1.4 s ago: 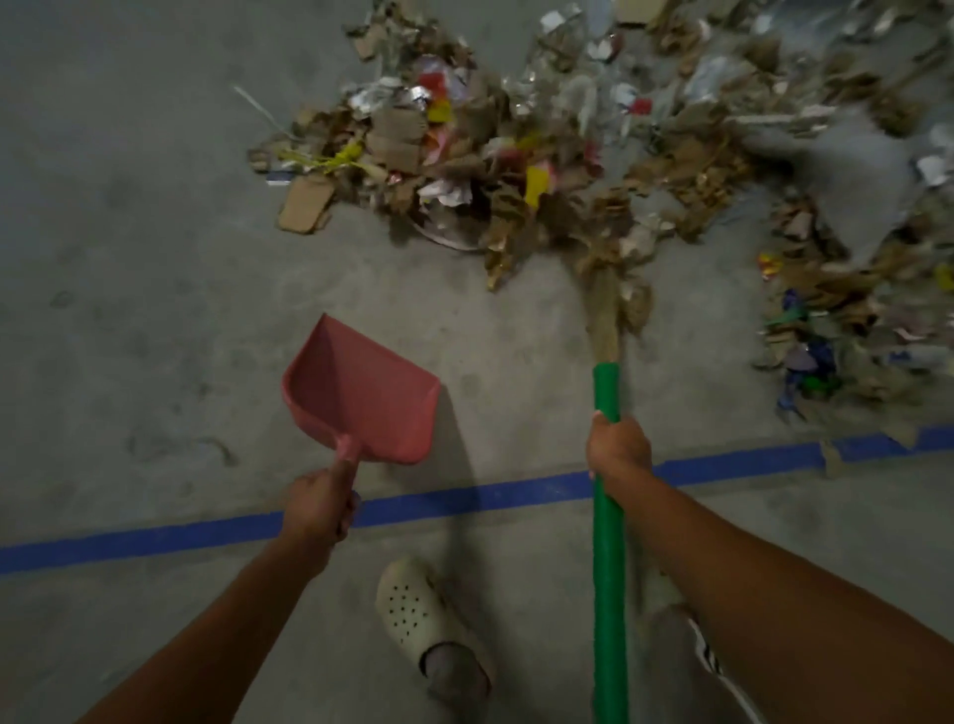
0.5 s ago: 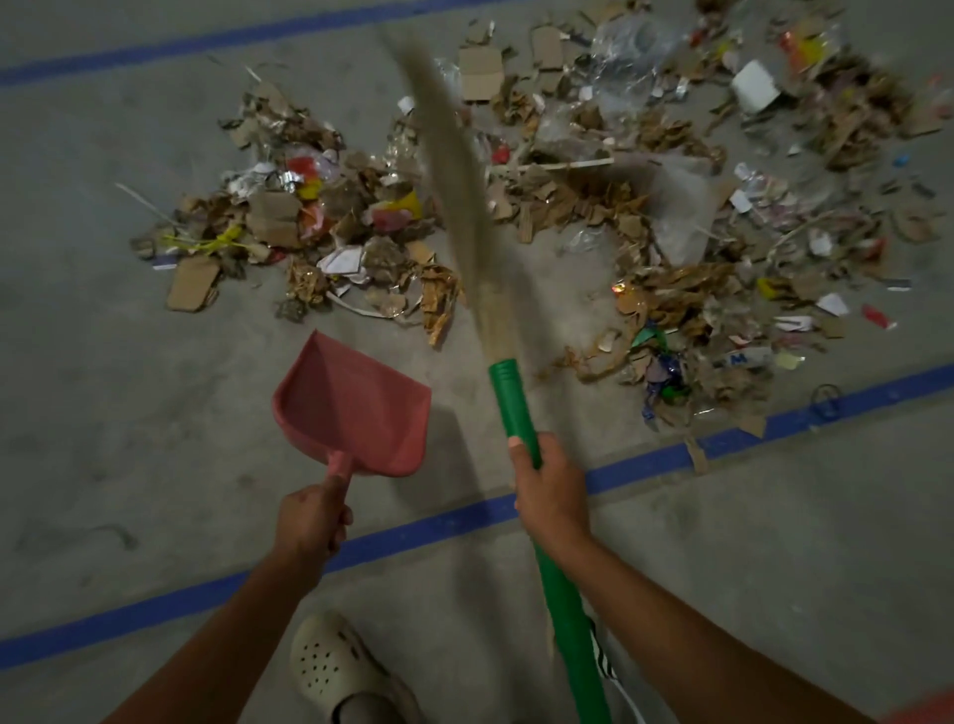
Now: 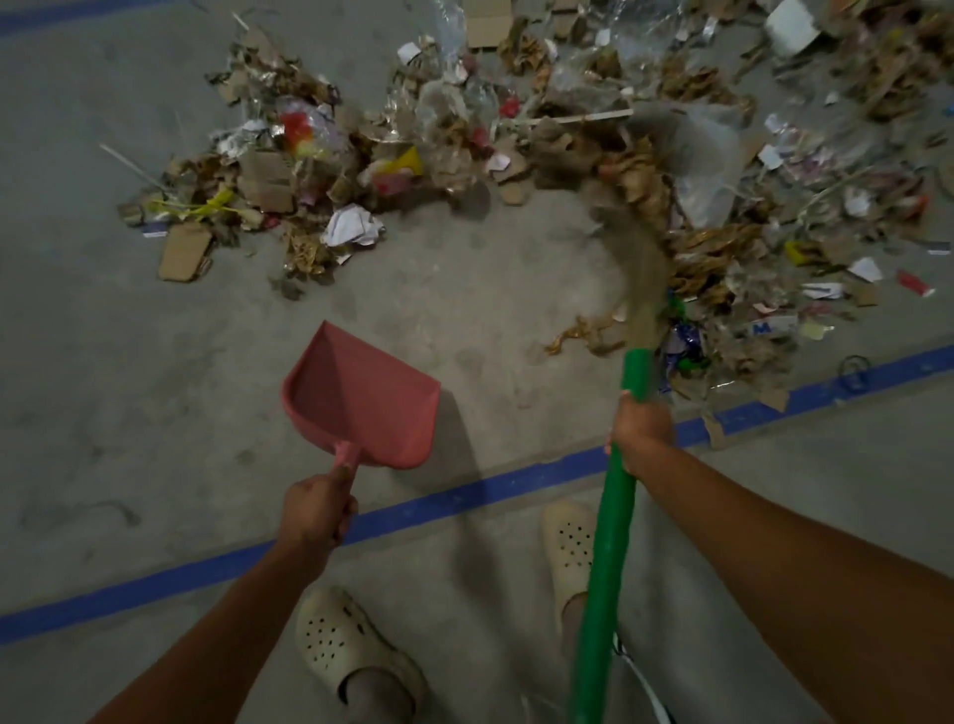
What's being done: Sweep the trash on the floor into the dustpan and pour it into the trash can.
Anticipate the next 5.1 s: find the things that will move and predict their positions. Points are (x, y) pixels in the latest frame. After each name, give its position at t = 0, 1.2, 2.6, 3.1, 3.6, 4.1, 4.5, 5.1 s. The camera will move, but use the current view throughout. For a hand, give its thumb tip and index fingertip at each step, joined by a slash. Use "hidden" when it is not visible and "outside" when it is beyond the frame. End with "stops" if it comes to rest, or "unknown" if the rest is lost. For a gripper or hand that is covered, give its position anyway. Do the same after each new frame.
red plastic dustpan: (361, 402) (264, 375) outside (88, 263) (285, 261) (335, 218) (142, 232) outside
straw broom with green handle: (634, 403) (723, 488) (132, 326) (318, 354) (519, 377) (593, 375) (369, 326) outside
pile of cardboard, paper and plastic scraps: (596, 157) (620, 94) outside (430, 110) (579, 142) (629, 76) (482, 35) (482, 35)
left hand: (352, 446)/(358, 492) (249, 455)/(261, 513) outside (60, 313)/(57, 353) (249, 302)/(244, 342) (294, 262)/(279, 312) (103, 297)/(95, 338) outside
right hand: (623, 388)/(619, 422) (711, 460)/(696, 501) (109, 328)/(154, 351) (305, 360)/(333, 373) (513, 368)/(514, 395) (583, 376)/(568, 399) (349, 341)/(341, 375) outside

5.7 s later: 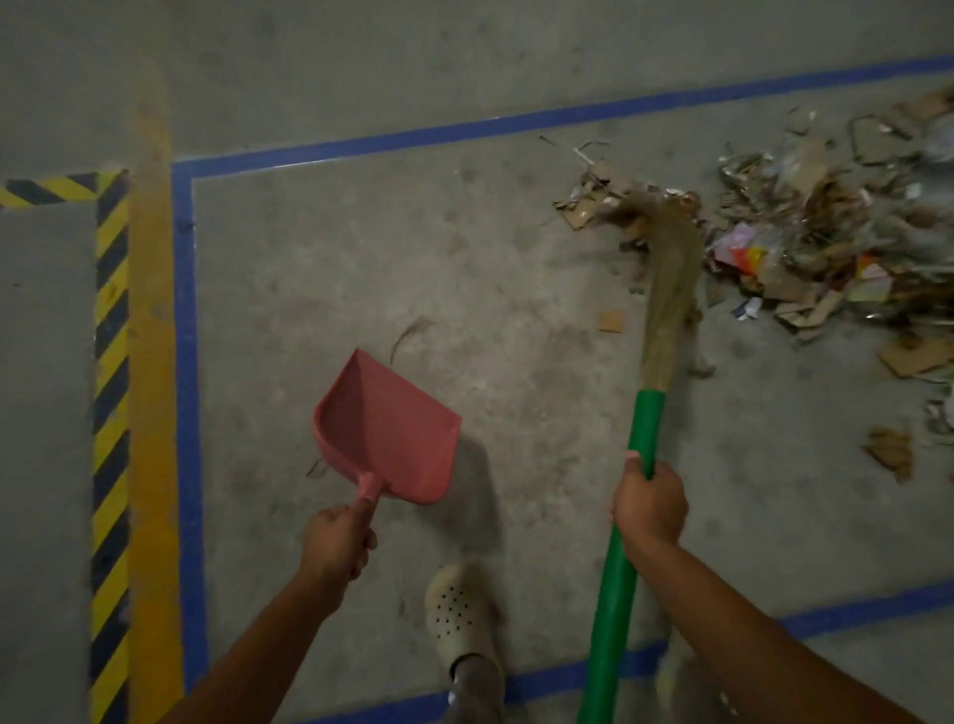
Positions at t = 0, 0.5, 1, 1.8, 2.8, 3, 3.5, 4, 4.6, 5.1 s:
red plastic dustpan: (385, 433) (501, 399) (624, 338) (283, 487) (312, 482) (299, 580) (341, 617) (397, 469) (511, 285) (534, 232)
straw broom with green handle: (642, 440) (648, 472) (931, 476) (470, 547) (510, 492) (496, 523) (522, 518) (639, 435) (669, 336) (703, 329)
pile of cardboard, paper and plastic scraps: (827, 239) (908, 265) outside (754, 262) (754, 262) (754, 262) (754, 262) (826, 283) outside (949, 190)
left hand: (370, 485)/(370, 524) (492, 436)/(490, 482) (603, 386)/(601, 424) (281, 530)/(285, 582) (317, 528)/(328, 583) (317, 627)/(339, 678) (356, 656)/(381, 708) (404, 520)/(416, 560) (504, 336)/(512, 369) (515, 270)/(513, 292)
right hand: (632, 450)/(623, 478) (645, 476)/(650, 497) (922, 486)/(894, 506) (472, 564)/(485, 573) (513, 505)/(520, 511) (503, 538)/(508, 536) (520, 529)/(539, 535) (636, 449)/(634, 470) (664, 346)/(661, 370) (695, 326)/(691, 353)

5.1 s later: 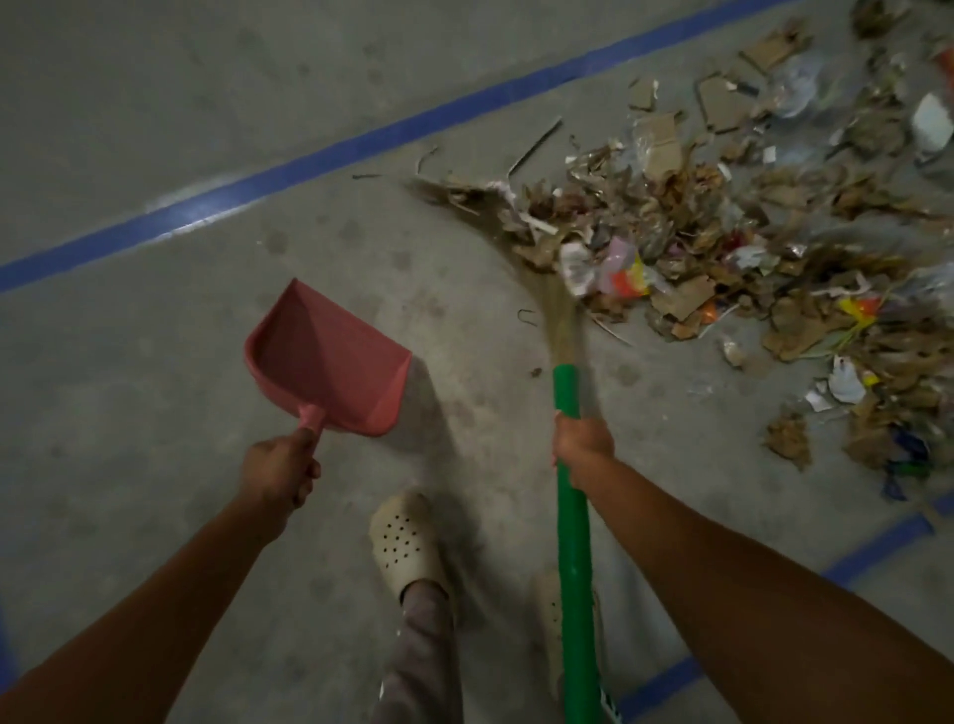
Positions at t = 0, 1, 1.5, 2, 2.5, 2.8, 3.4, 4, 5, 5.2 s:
red plastic dustpan: (328, 364) (474, 277) (508, 422) (648, 355) (541, 403) (410, 495) (425, 438) (301, 326) (306, 192) (389, 179)
straw broom with green handle: (566, 409) (730, 415) (703, 531) outside (797, 498) (639, 528) (731, 453) (487, 370) (506, 270) (564, 303)
pile of cardboard, paper and plastic scraps: (783, 246) outside (953, 272) outside outside outside (879, 253) (846, 211) stops
left hand: (314, 423)/(317, 456) (454, 320)/(438, 376) (497, 462)/(488, 518) (623, 394)/(604, 449) (529, 449)/(520, 513) (414, 546)/(416, 607) (423, 491)/(429, 539) (290, 379)/(293, 432) (277, 258)/(278, 301) (354, 236)/(354, 277)
right hand: (556, 411)/(560, 437) (721, 432)/(709, 453) (698, 539)/(698, 563) (939, 499)/(922, 516) (790, 517)/(783, 534) (640, 546)/(648, 563) (723, 461)/(710, 489) (481, 386)/(488, 410) (501, 277)/(498, 305) (558, 301)/(559, 331)

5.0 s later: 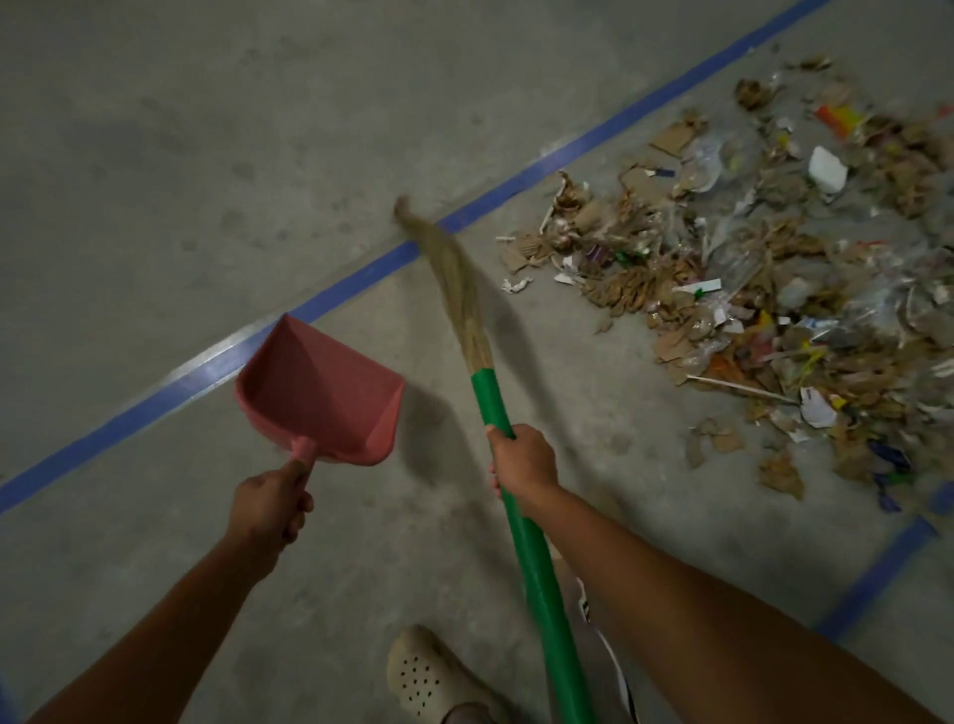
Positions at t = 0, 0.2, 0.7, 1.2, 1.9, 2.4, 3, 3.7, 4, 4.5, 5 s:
red plastic dustpan: (319, 397) (384, 364) (577, 296) (709, 251) (551, 203) (328, 167) (392, 164) (587, 215) (657, 235) (686, 330) (774, 318)
straw broom with green handle: (495, 418) (549, 422) (714, 377) (857, 354) (706, 275) (440, 254) (594, 275) (690, 335) (815, 355) (757, 484) (915, 481)
pile of cardboard, paper and plastic scraps: (775, 276) (775, 276) (811, 277) (819, 272) (798, 278) (798, 278) (778, 124) (856, 250) (918, 234) outside (898, 276)
left hand: (304, 459)/(311, 497) (363, 419)/(369, 457) (551, 328)/(549, 359) (678, 276)/(666, 301) (519, 231)/(506, 260) (308, 194)/(292, 230) (366, 194)/(351, 221) (567, 233)/(542, 263) (631, 255)/(611, 282) (669, 345)/(641, 373) (749, 334)/(725, 351)
right hand: (491, 426)/(493, 448) (543, 424)/(550, 447) (713, 376)/(710, 399) (856, 346)/(827, 362) (698, 288)/(683, 302) (435, 260)/(435, 283) (584, 287)/(570, 305) (687, 327)/(677, 350) (817, 344)/(784, 370) (764, 504)/(753, 518) (912, 474)/(900, 505)

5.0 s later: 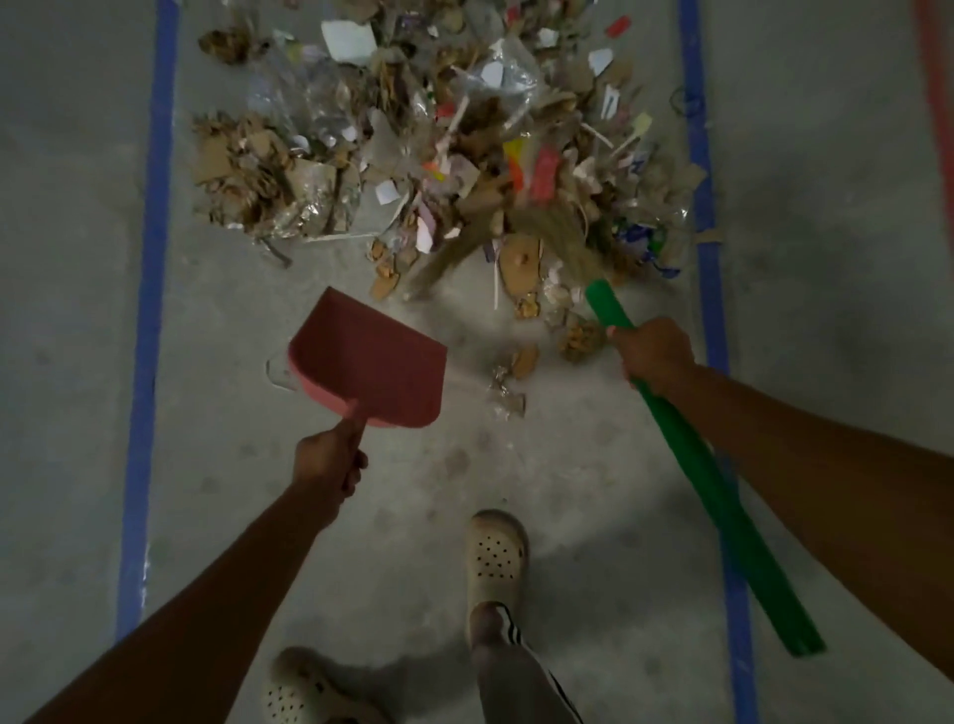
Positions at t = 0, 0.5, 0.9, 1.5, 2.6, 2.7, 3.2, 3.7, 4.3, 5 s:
red plastic dustpan: (368, 364) (332, 360) (213, 509) (202, 553) (418, 601) (466, 582) (566, 430) (614, 480) (725, 456) (710, 245)
straw broom with green handle: (619, 328) (596, 332) (470, 453) (469, 452) (730, 580) (751, 559) (779, 324) (852, 379) (934, 375) (852, 108)
pile of cardboard, paper and plastic scraps: (455, 142) (450, 120) (453, 128) (453, 128) (453, 128) (453, 128) (491, 133) (493, 120) (493, 120) (515, 95)
left hand: (364, 404)/(359, 448) (327, 406)/(328, 458) (222, 558)/(230, 616) (210, 601)/(221, 654) (424, 658)/(439, 717) (473, 630)/(486, 690) (575, 473)/(593, 516) (629, 522)/(652, 566) (742, 495)/(769, 535) (722, 285)/(747, 305)
right hand: (610, 328)/(629, 356) (588, 344)/(594, 376) (461, 476)/(489, 502) (462, 455)/(485, 480) (755, 604)/(783, 630) (779, 573)/(804, 586) (781, 333)/(793, 352) (864, 396)/(878, 413) (952, 385)/outside (855, 113)/(864, 129)

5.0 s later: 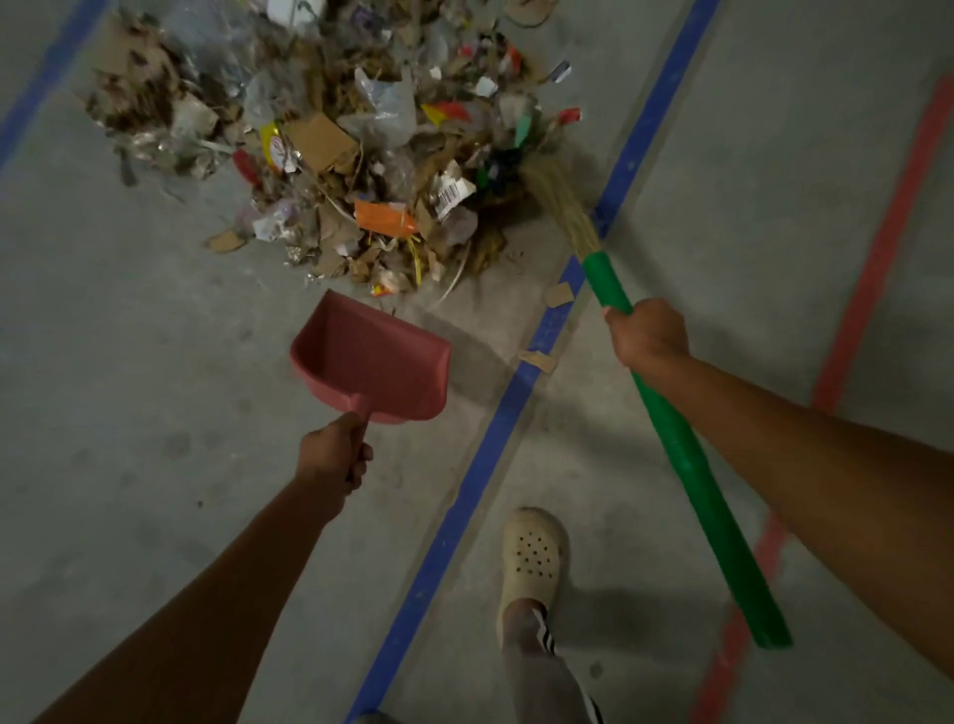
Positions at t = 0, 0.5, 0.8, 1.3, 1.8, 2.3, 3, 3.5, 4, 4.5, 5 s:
red plastic dustpan: (371, 363) (300, 318) (83, 316) outside outside outside (9, 82) (84, 55) (31, 15) outside (77, 142)
straw broom with green handle: (616, 302) (559, 278) (415, 289) (28, 304) outside outside (180, 227) (286, 233) (233, 198) (85, 294) (266, 332)
pile of cardboard, paper and plastic scraps: (350, 127) (317, 77) (345, 90) (345, 90) (345, 90) (345, 90) (319, 80) (337, 79) (279, 26) outside outside
left hand: (362, 408)/(365, 440) (290, 370)/(300, 406) (82, 370)/(88, 427) outside outside outside outside (44, 95)/(35, 134) outside outside (37, 164)/(28, 212)
right hand: (608, 308)/(627, 328) (556, 296)/(569, 326) (403, 307)/(430, 339) outside/(64, 340) outside/(15, 226) outside (164, 224)/(178, 250) (273, 228)/(267, 258) (218, 192)/(214, 225) (63, 309)/(80, 330) (252, 330)/(242, 364)

